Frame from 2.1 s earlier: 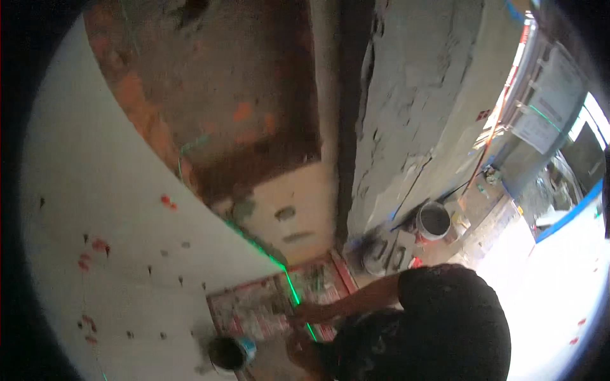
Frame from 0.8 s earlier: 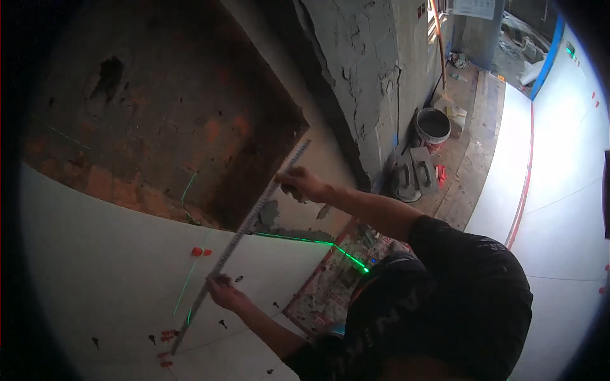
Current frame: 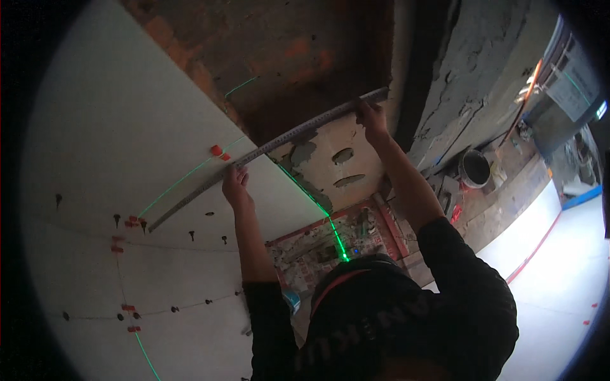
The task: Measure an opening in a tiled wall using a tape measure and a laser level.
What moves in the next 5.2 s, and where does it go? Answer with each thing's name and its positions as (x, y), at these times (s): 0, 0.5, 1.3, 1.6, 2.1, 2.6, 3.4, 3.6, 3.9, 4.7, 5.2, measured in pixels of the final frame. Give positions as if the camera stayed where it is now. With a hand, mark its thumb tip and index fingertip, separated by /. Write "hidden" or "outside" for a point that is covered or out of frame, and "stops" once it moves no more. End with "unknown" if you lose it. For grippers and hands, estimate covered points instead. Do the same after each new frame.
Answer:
flexible measuring tape strip: (273, 145) (272, 141) (270, 147) (268, 147) (264, 149) (287, 160) (348, 211) (364, 229) (417, 167) (404, 107) (406, 108)
left hand: (229, 165)/(236, 163) (236, 166)/(237, 162) (234, 163)/(242, 161) (233, 164)/(242, 161) (233, 164)/(242, 164) (247, 185)/(254, 179) (283, 159)/(293, 158) (281, 153)/(293, 157) (303, 153)/(314, 155) (292, 128)/(303, 131) (287, 130)/(296, 132)
right hand: (356, 99)/(355, 107) (365, 98)/(361, 102) (362, 101)/(362, 110) (362, 100)/(363, 110) (359, 101)/(359, 109) (366, 112)/(363, 117) (383, 235)/(386, 232) (420, 273)/(422, 273) (446, 243)/(442, 246) (429, 200)/(431, 189) (438, 197)/(440, 184)

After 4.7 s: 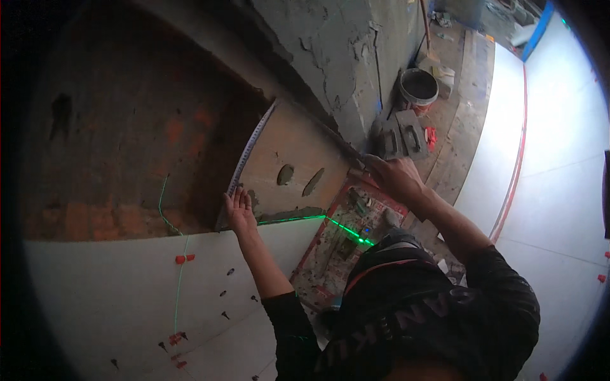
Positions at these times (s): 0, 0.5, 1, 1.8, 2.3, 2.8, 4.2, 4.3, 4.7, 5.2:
flexible measuring tape strip: (291, 105) (295, 103) (297, 106) (302, 108) (303, 108) (288, 103) (294, 98) (263, 109) outside hidden
left hand: (223, 194)/(234, 187) (220, 198)/(230, 192) (217, 201)/(226, 194) (214, 201)/(223, 196) (216, 200)/(225, 194) (217, 202)/(227, 196) (218, 195)/(228, 190) (203, 213)/(212, 206) (51, 167)/(62, 149) unknown
right hand: (373, 172)/(368, 160) (379, 164)/(373, 150) (385, 152)/(380, 141) (386, 129)/(387, 130) (386, 131)/(385, 128) (392, 124)/(390, 121) (391, 122)/(386, 114) (381, 129)/(376, 122) (396, 74)/(383, 64) outside

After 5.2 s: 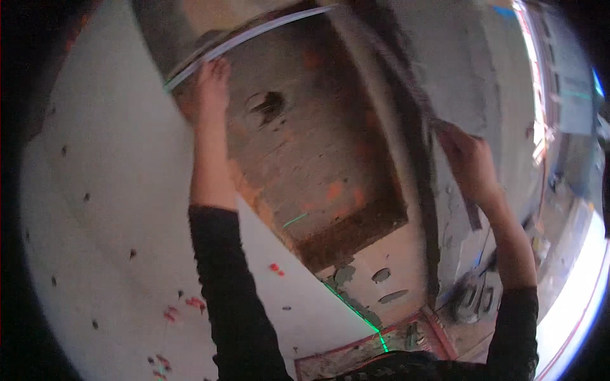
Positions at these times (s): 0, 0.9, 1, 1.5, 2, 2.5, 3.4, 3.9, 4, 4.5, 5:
flexible measuring tape strip: (343, 11) (351, 11) (348, 13) (345, 21) (350, 14) (347, 15) (346, 14) (352, 17) (379, 33) (402, 118) (397, 127)
left hand: (220, 65)/(213, 58) (212, 56)/(220, 54) (208, 56)/(217, 53) (206, 59)/(212, 55) (202, 58)/(206, 58) (204, 59)/(208, 58) (203, 58)/(207, 59) (208, 62)/(214, 61) (235, 77)/(241, 75) (291, 178)/(298, 172) (282, 178)/(288, 173)
right hand: (442, 139)/(438, 128) (438, 117)/(437, 113) (435, 116)/(435, 113) (423, 110)/(422, 108) (418, 100)/(419, 100) (417, 105)/(419, 103) (415, 106)/(415, 103) (428, 124)/(426, 116) (447, 162)/(446, 148) (464, 239)/(462, 228) (453, 240)/(453, 228)

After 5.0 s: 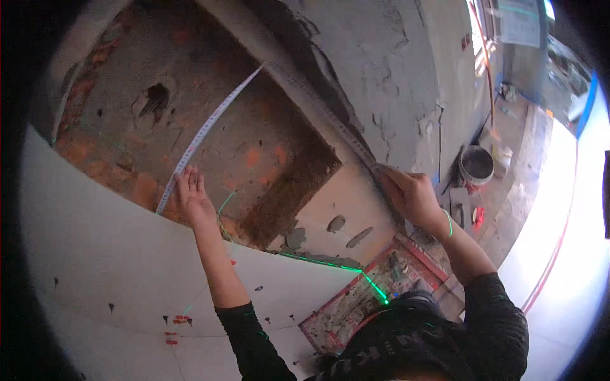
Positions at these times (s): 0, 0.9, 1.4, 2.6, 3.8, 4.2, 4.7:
flexible measuring tape strip: (280, 71) (293, 68) (297, 71) (296, 67) (304, 68) (298, 68) (304, 71)
left hand: (178, 178)/(185, 167) (173, 182)/(178, 170) (171, 179)/(178, 170) (174, 176)/(181, 166) (168, 180)/(176, 171) (167, 182)/(173, 173) (175, 183)/(181, 176)
right hand: (389, 184)/(384, 170) (399, 172)/(392, 154) (397, 170)/(391, 150) (403, 166)/(395, 152) (400, 168)/(390, 149) (401, 165)/(392, 145) (399, 164)/(397, 151)

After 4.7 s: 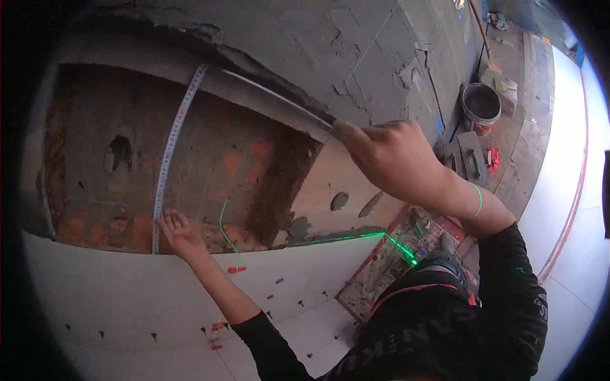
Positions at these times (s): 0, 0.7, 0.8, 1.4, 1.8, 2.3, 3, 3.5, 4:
flexible measuring tape strip: (227, 71) (216, 75) (222, 72) (217, 71) (219, 71) (215, 70) (212, 75) (212, 72) (205, 69)
right hand: (361, 149)/(354, 133) (353, 150)/(344, 132) (355, 147)/(346, 128) (352, 147)/(343, 128) (353, 145)/(346, 128) (349, 146)/(343, 130) (345, 149)/(331, 128) (349, 148)/(334, 128) (350, 140)/(339, 125)

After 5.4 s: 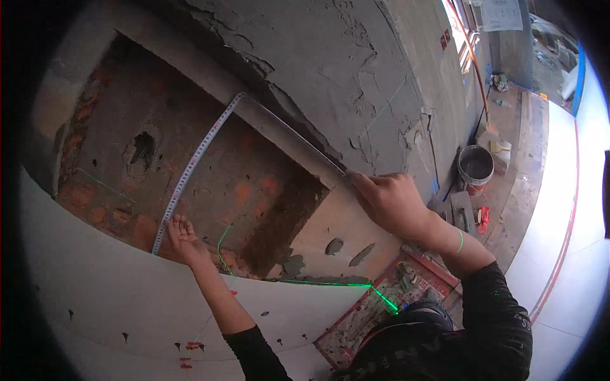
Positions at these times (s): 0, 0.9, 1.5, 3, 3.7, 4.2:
flexible measuring tape strip: (261, 105) (264, 105) (336, 219) (390, 312) (401, 315) (476, 243)
left hand: (167, 225)/(171, 217) (171, 226)/(172, 217) (225, 280)/(231, 272) (312, 328)/(308, 323) (344, 307)/(349, 306) (367, 313)/(369, 313)
right hand: (363, 192)/(355, 175) (361, 191)/(355, 175) (438, 258)/(434, 254) (449, 288)/(448, 288) (425, 325)/(427, 320) (446, 345)/(449, 348)

